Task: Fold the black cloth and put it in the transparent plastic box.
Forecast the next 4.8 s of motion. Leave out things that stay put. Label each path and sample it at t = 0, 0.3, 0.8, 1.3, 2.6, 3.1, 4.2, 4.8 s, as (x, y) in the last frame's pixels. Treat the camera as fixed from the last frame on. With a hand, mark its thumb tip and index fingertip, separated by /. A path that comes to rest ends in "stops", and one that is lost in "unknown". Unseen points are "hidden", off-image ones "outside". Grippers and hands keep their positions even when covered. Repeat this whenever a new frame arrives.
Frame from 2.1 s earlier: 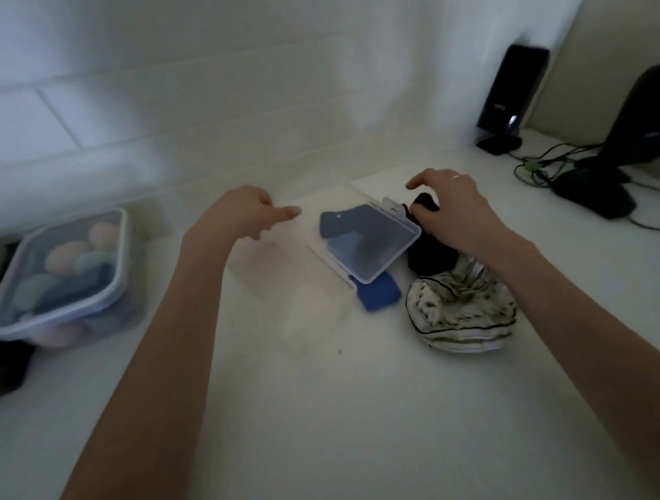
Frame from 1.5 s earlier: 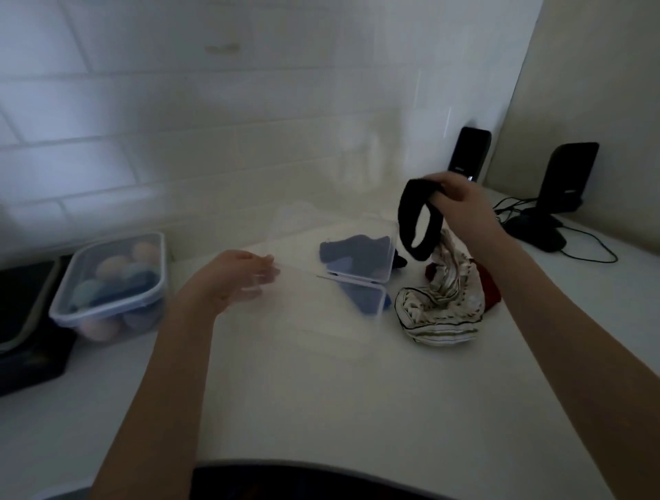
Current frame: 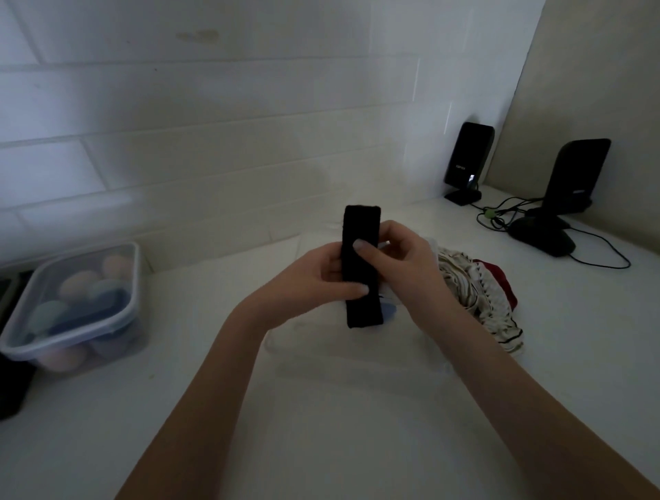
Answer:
black cloth headband: (362, 266) (345, 253) (347, 274) (346, 265) (337, 275) (345, 271) (323, 297) (298, 338)
left hand: (365, 283)/(377, 249) (349, 264)/(364, 245) (346, 249)/(368, 245) (360, 275)/(365, 243) (337, 241)/(334, 237) (339, 266)/(353, 239) (320, 235)/(322, 245) (311, 231)/(310, 238)
right hand: (354, 243)/(362, 244) (343, 255)/(344, 232) (358, 264)/(344, 265) (372, 264)/(346, 256) (340, 256)/(343, 246) (347, 254)/(349, 252) (336, 271)/(356, 270) (306, 311)/(319, 310)

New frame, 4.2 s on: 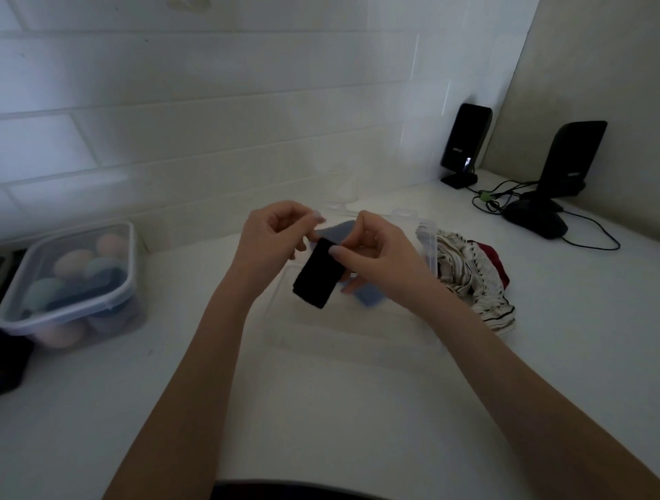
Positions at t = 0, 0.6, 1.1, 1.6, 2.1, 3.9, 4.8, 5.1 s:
black cloth headband: (320, 273) (295, 314) stops
black cloth headband: hidden (377, 247) (377, 247) (377, 247) (377, 247) (381, 246) (347, 231) (332, 226)
left hand: (317, 213)/(319, 223) (308, 209)/(307, 216) (314, 211)/(311, 222) (315, 215)/(312, 223) (316, 214)/(314, 223) (327, 224)/(318, 237) (340, 224)/(352, 215) (339, 226)/(347, 213)
right hand: (333, 249)/(353, 248) (303, 288)/(315, 287) (298, 292)/(311, 287) (285, 307)/(310, 297) (292, 314)/(304, 296) (409, 239)/(397, 221) (362, 216)/(343, 195) (348, 201)/(347, 163)

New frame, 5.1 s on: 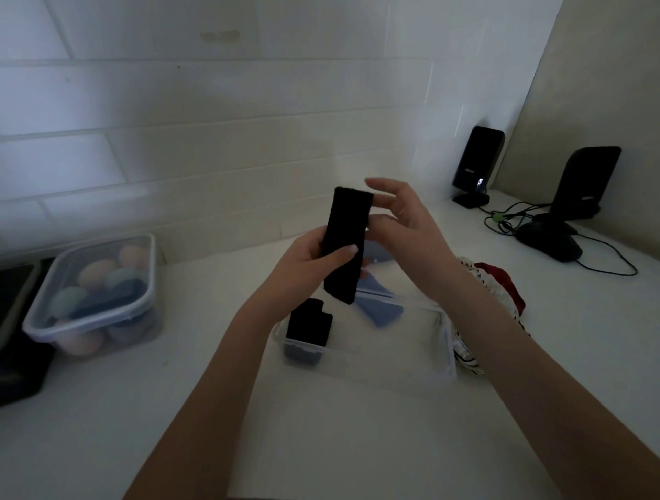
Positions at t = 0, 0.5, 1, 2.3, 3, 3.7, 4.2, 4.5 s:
black cloth headband: (308, 331) (308, 331) (308, 331) (311, 323) (338, 275) (313, 352) (305, 346) (306, 346)
black cloth headband: (345, 244) (353, 235) (354, 241) (309, 221) (306, 281) (317, 248) stops
left hand: (354, 245)/(362, 233) (354, 245)/(364, 239) (356, 262)/(359, 226) (300, 240)/(325, 239) (343, 283)/(346, 280) (317, 237)/(334, 241) stops
right hand: (363, 221)/(363, 184) (350, 224)/(347, 213) (334, 232)/(345, 221) (309, 309)/(314, 293) (346, 264)/(341, 256) (320, 336)/(324, 337) (310, 345)/(306, 341) (298, 341)/(298, 329)

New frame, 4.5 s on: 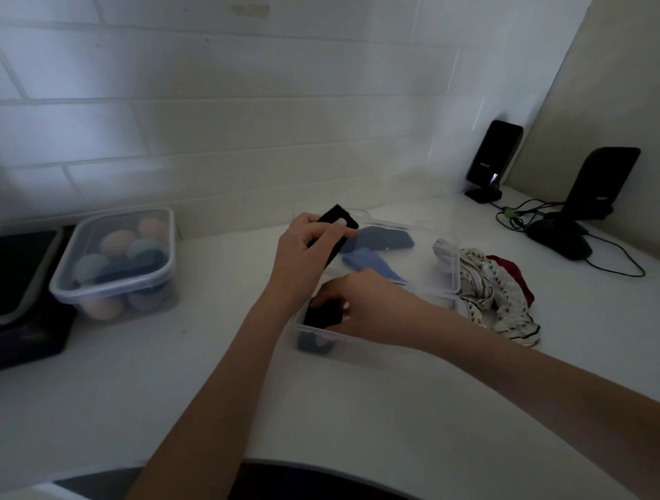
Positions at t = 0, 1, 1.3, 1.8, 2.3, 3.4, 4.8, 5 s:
black cloth headband: (336, 229) (338, 231) (339, 230) (340, 229) (340, 230) (328, 224) (363, 237) (365, 238)
left hand: (338, 218)/(354, 225) (345, 222)/(357, 228) (345, 222)/(357, 225) (347, 225)/(357, 226) (347, 227)/(358, 227) (353, 233)/(337, 192) (375, 243)/(372, 225) (369, 219)/(373, 228)
right hand: (313, 318)/(312, 308) (328, 305)/(325, 275) (320, 322)/(315, 296) (344, 317)/(323, 292) (321, 320)/(324, 325) (340, 268)/(338, 270) (380, 215)/(380, 213) (380, 210)/(376, 206)

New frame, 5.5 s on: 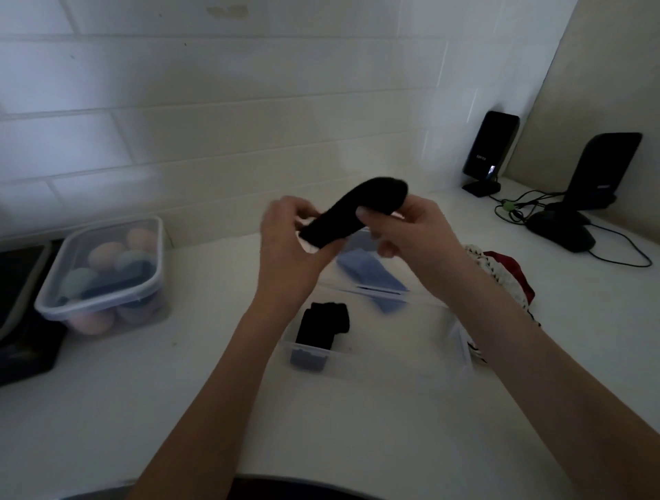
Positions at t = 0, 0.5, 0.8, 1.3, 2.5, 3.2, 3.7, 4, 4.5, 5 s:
black cloth headband: (319, 334) (319, 334) (319, 334) (319, 334) (301, 348) (307, 349) stops
black cloth headband: (354, 211) (326, 239) (331, 223) (348, 236) (342, 343) (348, 341) (342, 348) (344, 345) stops
left hand: (341, 234)/(315, 221) (326, 213)/(342, 224) (332, 226)/(347, 219) (342, 244)/(364, 240) (313, 338)/(333, 331) (316, 340)/(329, 327) (333, 313)/(336, 320) (339, 322)/(340, 318) (337, 318)/(338, 317) (327, 301)/(333, 307)
right hand: (356, 213)/(359, 205) (336, 263)/(323, 238) (335, 237)/(331, 233) (347, 218)/(358, 223) (359, 329)/(342, 325) (348, 338)/(348, 316) (334, 345)/(343, 342) (346, 339)/(335, 325) (365, 286)/(357, 283) (399, 260)/(395, 233)

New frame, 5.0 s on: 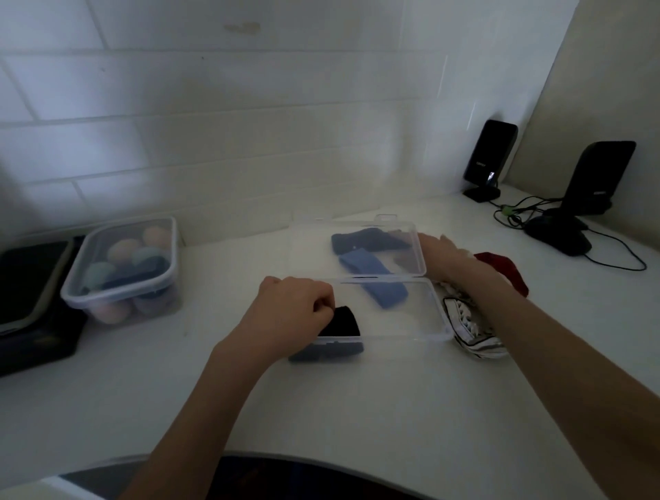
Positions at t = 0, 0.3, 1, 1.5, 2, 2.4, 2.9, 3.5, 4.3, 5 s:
black cloth headband: (369, 241) (379, 242) (455, 198) (408, 243) (382, 215) (381, 203) (370, 229) (374, 225) (385, 230) (393, 294)
left hand: (329, 296)/(335, 302) (354, 312)/(361, 306) (357, 302)/(333, 324) (399, 240)/(379, 209) (367, 209)/(382, 208) (372, 216)/(383, 206) (362, 225)/(383, 221) (372, 245)/(377, 215) (380, 255)/(377, 237) (355, 239)/(380, 230)
right hand: (400, 260)/(396, 235) (417, 250)/(411, 240) (454, 177)/(461, 167) (402, 184)/(408, 195) (374, 210)/(369, 199) (376, 208)/(372, 187) (381, 234)/(363, 222) (395, 225)/(373, 225) (388, 194)/(374, 200) (396, 275)/(399, 268)

